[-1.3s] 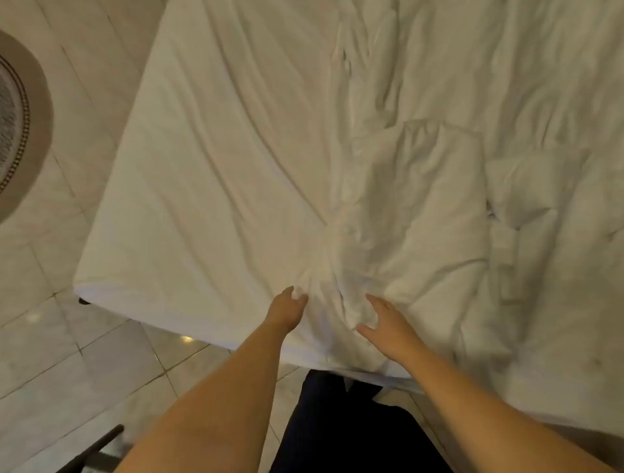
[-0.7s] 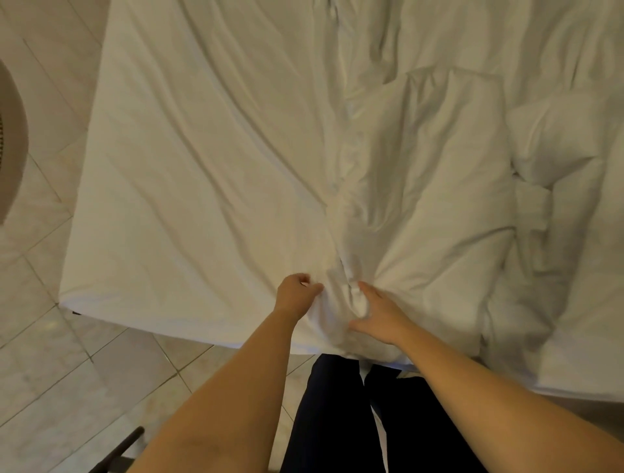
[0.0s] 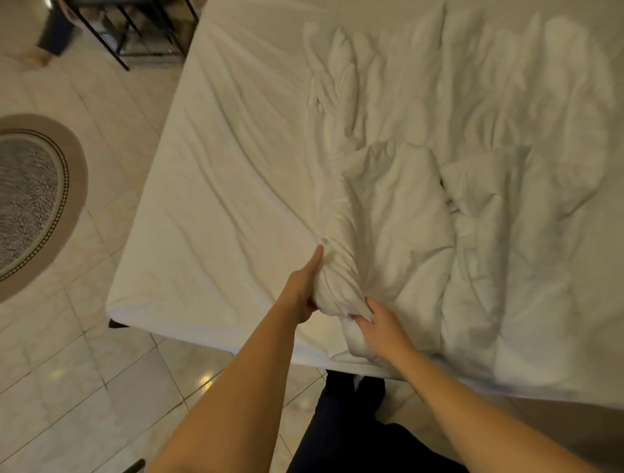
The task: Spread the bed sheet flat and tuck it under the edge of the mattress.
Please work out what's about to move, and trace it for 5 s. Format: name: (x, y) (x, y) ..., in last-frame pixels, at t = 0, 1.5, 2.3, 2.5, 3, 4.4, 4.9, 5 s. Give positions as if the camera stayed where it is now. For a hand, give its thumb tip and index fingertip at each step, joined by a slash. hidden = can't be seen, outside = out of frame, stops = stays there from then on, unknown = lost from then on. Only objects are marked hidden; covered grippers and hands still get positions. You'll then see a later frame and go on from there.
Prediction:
white duvet sheet: (458, 185) (332, 216) (201, 184) (193, 181) (217, 197) (368, 179) stops
left hand: (330, 249)/(335, 270) (91, 266)/(66, 261) (20, 267)/(12, 264) (27, 275)/(19, 273) (56, 282)/(71, 266) (170, 301)/(185, 285) (315, 314)/(326, 298) (340, 312)/(350, 298)
right hand: (353, 312)/(350, 308) (228, 319)/(223, 312) (118, 315)/(114, 305) (108, 317)/(105, 309) (141, 318)/(148, 309) (271, 392)/(295, 362) (420, 438)/(447, 411) (452, 436)/(480, 414)

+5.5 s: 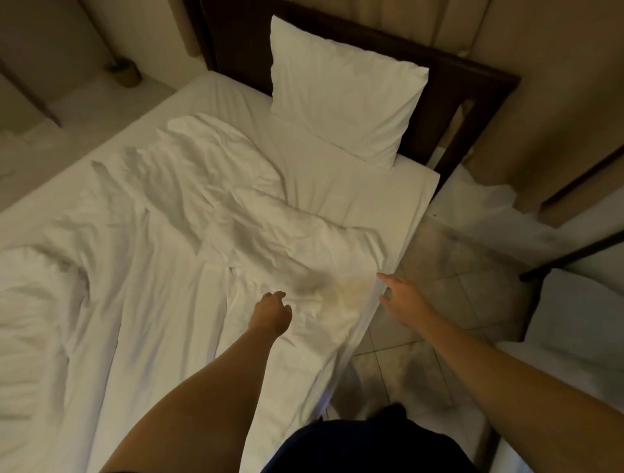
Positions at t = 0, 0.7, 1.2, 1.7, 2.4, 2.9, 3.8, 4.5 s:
white duvet sheet: (166, 293) (166, 293) (166, 293) (230, 220) (240, 209) (282, 187) (313, 152) (324, 168)
left hand: (286, 305)/(282, 294) (331, 270)/(319, 267) (345, 237)/(331, 244) (336, 219)/(325, 239) (362, 220)/(355, 227) (371, 188)/(349, 193) (392, 133)/(388, 131) (402, 148)/(399, 155)
right hand: (381, 296)/(381, 274) (413, 229)/(407, 220) (375, 220)/(372, 217) (358, 230)/(356, 232) (354, 202)/(358, 219) (398, 165)/(390, 162) (427, 134)/(429, 136) (437, 149)/(432, 152)

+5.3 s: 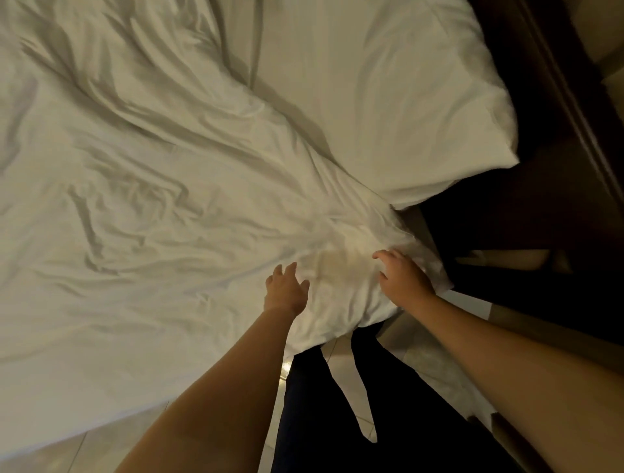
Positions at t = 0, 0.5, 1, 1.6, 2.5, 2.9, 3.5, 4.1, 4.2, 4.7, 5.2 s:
white duvet sheet: (137, 215) (127, 232) (124, 216) stops
white pillow: (390, 88) (390, 88) (390, 88) (390, 88) (390, 88) (380, 35) outside outside outside outside outside
left hand: (306, 281)/(292, 263) (247, 331)/(235, 307) (211, 292)/(211, 286) (226, 189)/(219, 175) (324, 59)/(308, 88) (330, 78)/(347, 96) outside/(321, 0) outside/(6, 116) outside outside outside
right hand: (383, 272)/(373, 259) (353, 285)/(353, 255) (320, 254)/(324, 224) (309, 149)/(304, 106) (354, 43)/outside (380, 29)/(358, 3) outside outside outside outside (42, 250)/(60, 251)

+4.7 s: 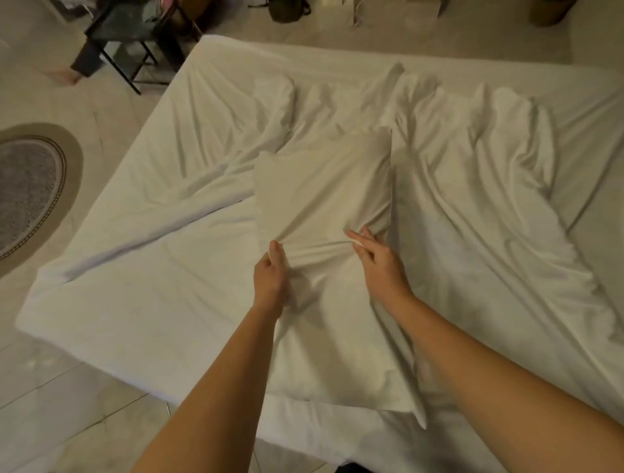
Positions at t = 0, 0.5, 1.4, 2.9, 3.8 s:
white duvet sheet: (312, 234) (312, 234) (489, 250) (542, 243) (602, 278)
white pillow: (330, 263) (324, 276) (271, 250) stops
left hand: (273, 242)/(288, 255) (287, 265)/(294, 287) (605, 281)/(586, 260) (570, 247)/(556, 252) outside
right hand: (354, 247)/(346, 232) (381, 286)/(378, 289) outside outside outside

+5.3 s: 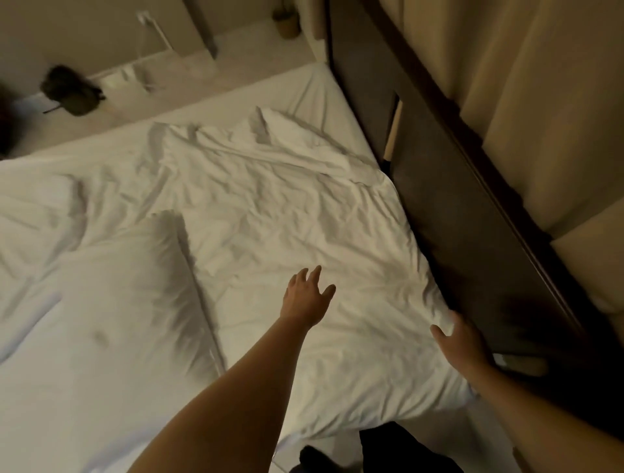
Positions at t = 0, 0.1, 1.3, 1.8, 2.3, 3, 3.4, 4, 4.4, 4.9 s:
white duvet sheet: (229, 263) (83, 324) stops
left hand: (333, 284)/(316, 265) (312, 296)/(295, 277) outside outside outside outside outside outside outside outside
right hand: (431, 330)/(448, 318) (420, 332)/(437, 321) (86, 442)/(112, 399) outside outside outside outside outside outside outside

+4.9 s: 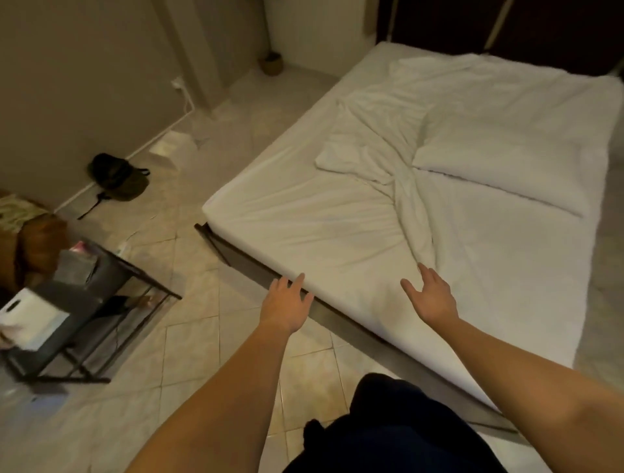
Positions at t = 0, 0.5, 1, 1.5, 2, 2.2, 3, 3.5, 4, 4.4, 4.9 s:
white duvet sheet: (478, 185) (478, 185) (478, 185) (478, 185) (478, 185) (478, 185) (419, 161) (383, 153) (374, 169) (347, 182) (335, 189)
left hand: (310, 290)/(299, 272) (320, 224)/(315, 211) (329, 185)/(329, 176) (329, 170)/(331, 164) (338, 174)/(342, 164) (337, 174)/(342, 162) (283, 137)/(292, 140) (216, 157)/(226, 161) (217, 168)/(228, 172) (227, 214)/(236, 211) (218, 212)/(224, 214)
right hand: (403, 280)/(421, 266) (394, 238)/(413, 232) (386, 212)/(406, 209) (380, 204)/(400, 205) (389, 217)/(405, 211) (395, 220)/(409, 214) (382, 210)/(382, 212) (336, 217)/(333, 221) (316, 227)/(317, 229) (289, 252)/(294, 249) (286, 253)/(287, 254)

